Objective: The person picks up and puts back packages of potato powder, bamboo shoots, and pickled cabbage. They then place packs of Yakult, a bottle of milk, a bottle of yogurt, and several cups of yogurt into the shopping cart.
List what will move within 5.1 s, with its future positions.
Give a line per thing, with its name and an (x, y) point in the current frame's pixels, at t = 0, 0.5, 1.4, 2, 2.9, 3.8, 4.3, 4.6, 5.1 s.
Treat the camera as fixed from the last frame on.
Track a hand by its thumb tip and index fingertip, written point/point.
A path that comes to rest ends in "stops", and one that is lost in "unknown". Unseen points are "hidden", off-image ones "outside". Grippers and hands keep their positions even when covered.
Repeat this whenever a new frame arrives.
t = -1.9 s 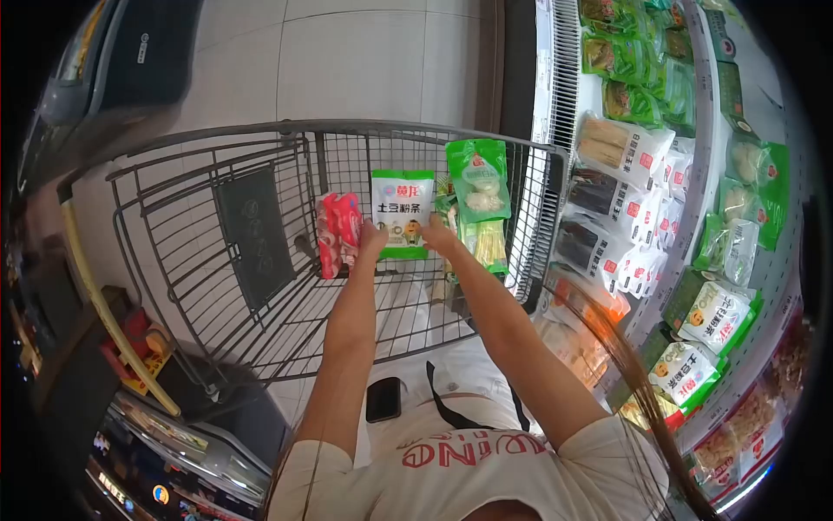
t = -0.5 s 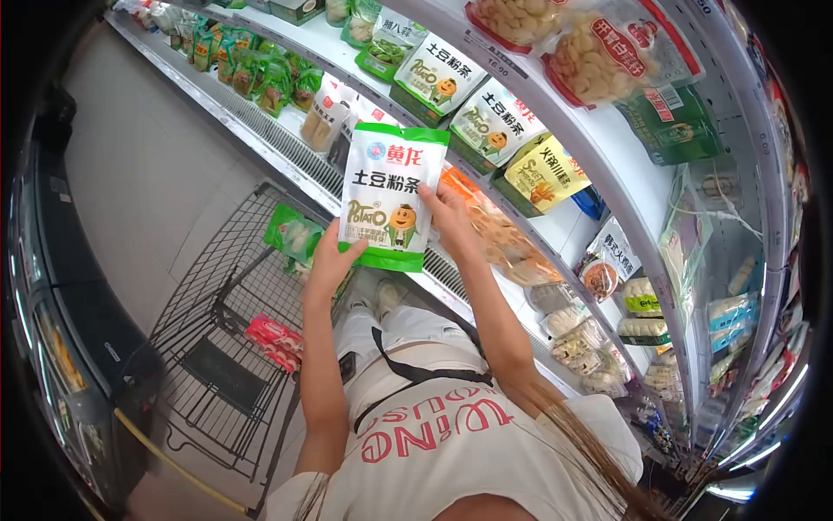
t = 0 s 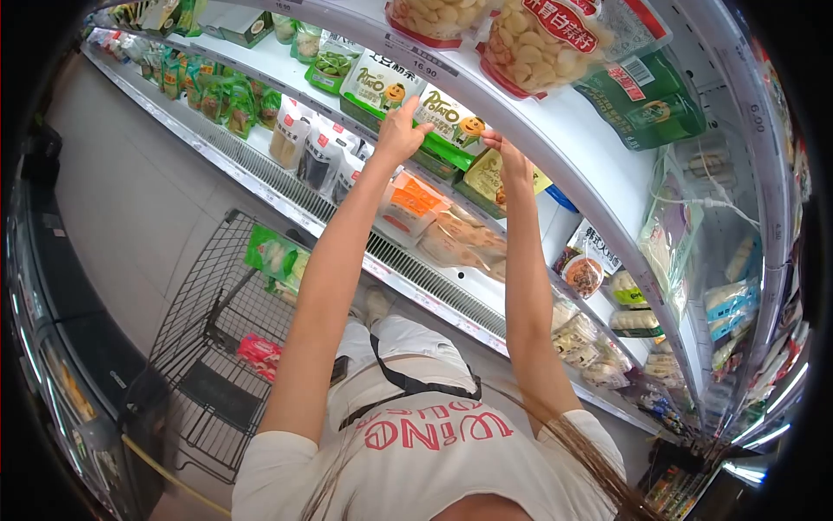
gray wire shopping cart: (224, 345) (224, 345) (224, 345) (224, 345) (226, 355) (184, 349) (164, 332) (159, 327) (153, 324)
green pouch of white pickled garlic: (271, 250) (271, 250) (271, 250) (271, 250) (271, 250) (271, 250) (271, 250) (271, 250) (193, 229)
left hand: (431, 123)/(420, 106) (415, 118)/(410, 110) (363, 88)/(347, 65) (330, 282)/(312, 264) (289, 328)/(291, 344) (212, 299)/(221, 313) (177, 275)/(186, 291) (185, 280)/(191, 289) (174, 247)/(177, 246)
right hand: (501, 119)/(495, 118) (485, 120)/(481, 120) (409, 95)/(421, 89) (331, 254)/(325, 237) (298, 312)/(297, 304) (218, 286)/(218, 280) (185, 262)/(185, 259) (179, 261)/(178, 257) (168, 227)/(177, 216)

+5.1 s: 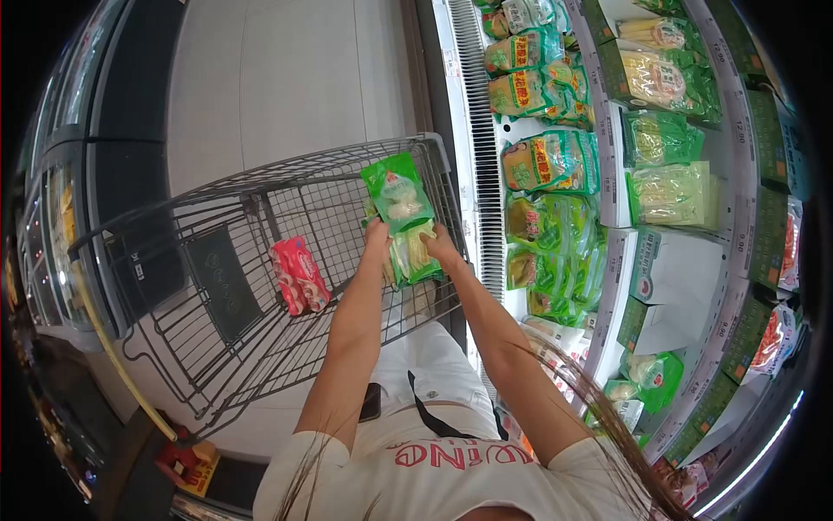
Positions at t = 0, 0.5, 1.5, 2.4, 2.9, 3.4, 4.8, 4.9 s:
gray wire shopping cart: (280, 267) (280, 267) (280, 267) (280, 267) (280, 267) (280, 267) (243, 222) (243, 220)
green pouch of white pickled garlic: (397, 191) (395, 187) (434, 250) (628, 394) (636, 379) (644, 383) stops
left hand: (384, 222)/(383, 218) (382, 209)/(379, 215) (393, 290)/(397, 290) (633, 383)/(635, 376) (633, 372)/(645, 356) (490, 366)/(495, 351) (391, 240)/(387, 215) (391, 228)/(386, 205)
right hand: (419, 231)/(431, 219) (423, 208)/(427, 208) (467, 317)/(468, 273) (625, 413)/(623, 406) (630, 391)/(627, 387) (539, 368)/(542, 356) (414, 201)/(411, 190) (413, 190)/(410, 178)

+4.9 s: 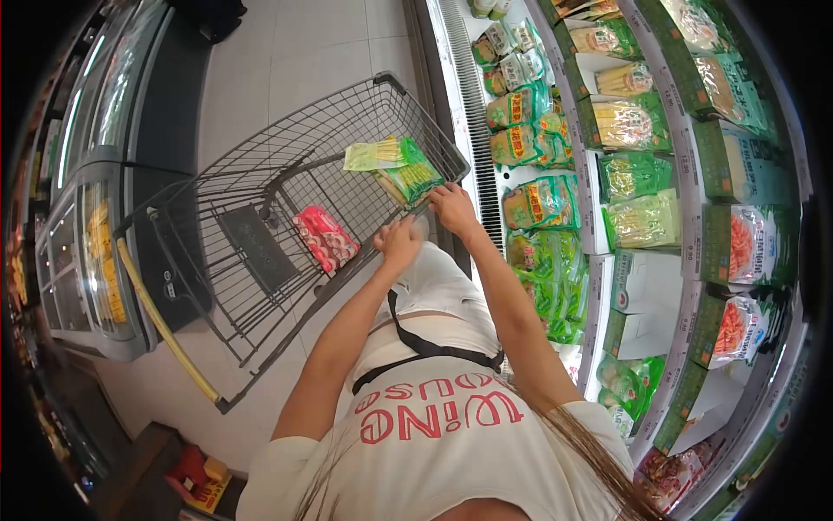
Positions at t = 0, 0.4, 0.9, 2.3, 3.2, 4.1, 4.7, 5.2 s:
gray wire shopping cart: (293, 219) (306, 189) stops
pale green pack of thin bamboo shoots: (375, 155) (375, 155) (368, 159) (525, 143) (624, 233) (635, 229) stops
bright green pack of bamboo shoots: (413, 173) (413, 173) (413, 173) (413, 173) (413, 173) (413, 173) (404, 153) (397, 134)
left hand: (413, 235)/(411, 218) (387, 165)/(389, 166) (371, 149)/(371, 150) (525, 180)/(532, 166) (618, 220)/(625, 204) (433, 168)/(434, 166) (405, 169)/(403, 174) (385, 132)/(388, 134)
right hand: (432, 207)/(430, 198) (423, 184)/(426, 179) (388, 140)/(394, 128) (571, 180)/(569, 182) (615, 242)/(629, 243) (514, 157)/(523, 143) (423, 160)/(431, 160) (409, 139)/(410, 152)

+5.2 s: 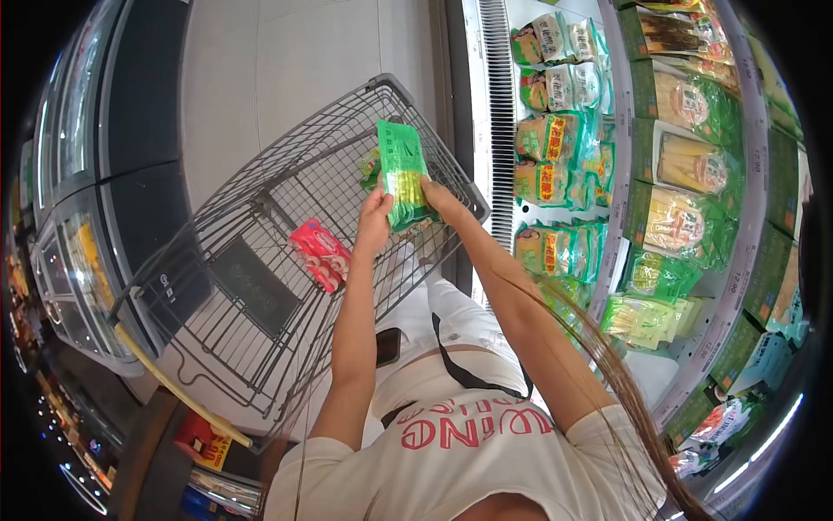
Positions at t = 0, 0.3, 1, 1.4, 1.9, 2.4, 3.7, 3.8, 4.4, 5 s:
bright green pack of bamboo shoots: (405, 176) (418, 200) (614, 286) (658, 298) (655, 284) stops
clear pack of thick bamboo shoots: hidden hidden (412, 192) (412, 192) (412, 192) (412, 192) (392, 182) (384, 189) (549, 296) (627, 314)
left hand: (391, 194)/(394, 198) (374, 226)/(376, 231) (574, 276)/(576, 269) (648, 275)/(656, 260) (611, 290)/(627, 275) (504, 293)/(506, 280) (392, 209)/(389, 199) (386, 226)/(380, 212) (496, 340)/(500, 297) (586, 334)/(590, 298)
right hand: (420, 178)/(420, 188) (447, 197)/(434, 187) (623, 311)/(613, 305) (659, 318)/(649, 316) (644, 301)/(658, 311) (574, 272)/(574, 263) (416, 195)/(424, 189) (413, 212)/(412, 201) (588, 306)/(571, 279) (646, 324)/(644, 306)

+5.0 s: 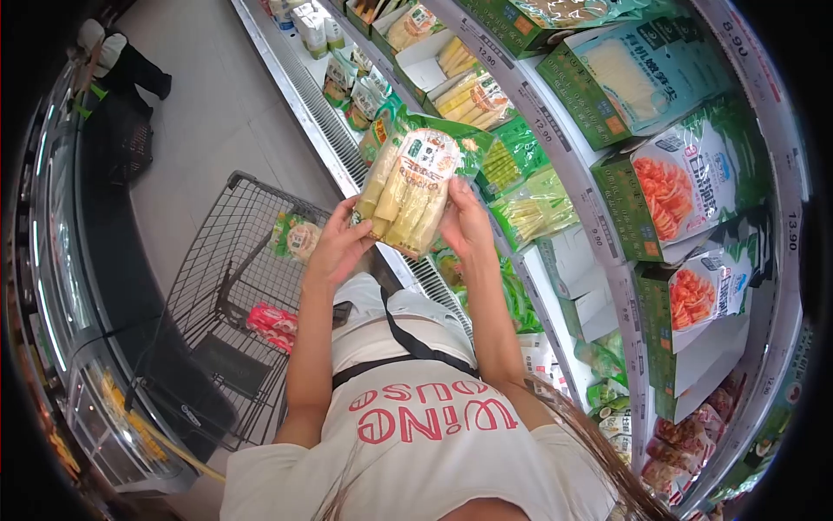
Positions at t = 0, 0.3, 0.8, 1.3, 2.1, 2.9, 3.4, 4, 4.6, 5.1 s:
gray wire shopping cart: (241, 313) (241, 313) (241, 313) (241, 313) (239, 324) (207, 274) (200, 219) (191, 200) (180, 189) (174, 186)
clear pack of thick bamboo shoots: (416, 182) (441, 129) (447, 51) stops
green-topped pack of sliced bamboo shoots: (297, 237) (297, 237) (297, 237) (297, 237) (297, 237) (297, 237) (297, 237) (297, 237) (297, 237) (271, 160)
left hand: (369, 221)/(367, 198) (381, 144)/(381, 130) (428, 69)/(418, 50) (450, 67)/(442, 58) (299, 335)/(297, 334) (264, 243)/(267, 251) (243, 186)/(246, 196) (235, 153)/(239, 164) (218, 157)/(223, 170) (248, 152)/(252, 158)
right hand: (457, 176)/(440, 167) (470, 136)/(461, 140) (471, 50)/(469, 52) (472, 55)/(481, 56) (314, 289)/(317, 283) (272, 205)/(274, 197) (248, 164)/(254, 159) (246, 132)/(246, 128) (229, 134)/(230, 130) (249, 128)/(254, 124)

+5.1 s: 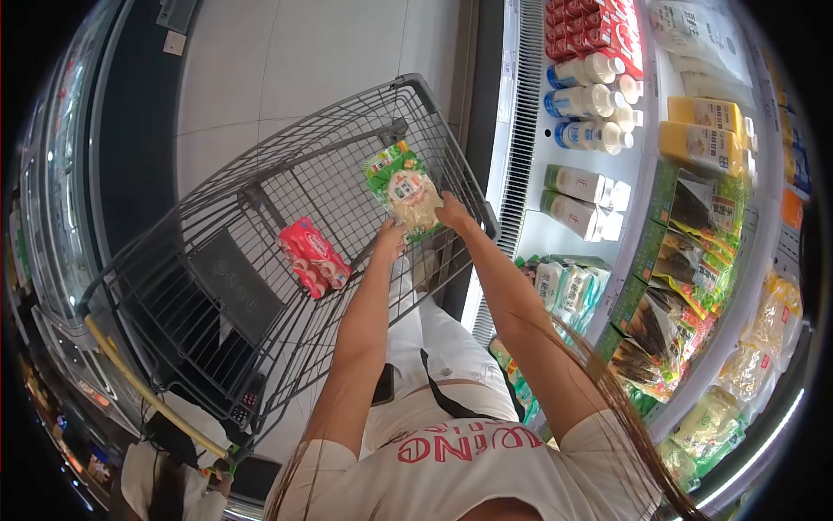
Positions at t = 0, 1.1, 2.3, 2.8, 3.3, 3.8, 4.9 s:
green-topped pack of sliced bamboo shoots: (407, 193) (425, 187) (606, 377) (611, 386) (620, 395) (620, 395) hidden
left hand: (404, 224)/(400, 218) (418, 300)/(407, 244) (620, 395)/(628, 388) (614, 395)/(618, 394) (496, 370)/(499, 360) (374, 221)/(377, 212) (404, 190)/(391, 189)
right hand: (433, 206)/(439, 192) (489, 256)/(478, 223) (610, 419)/(605, 415) (613, 408)/(617, 410) (562, 378)/(565, 373) (446, 213)/(442, 209) (403, 185)/(424, 174)

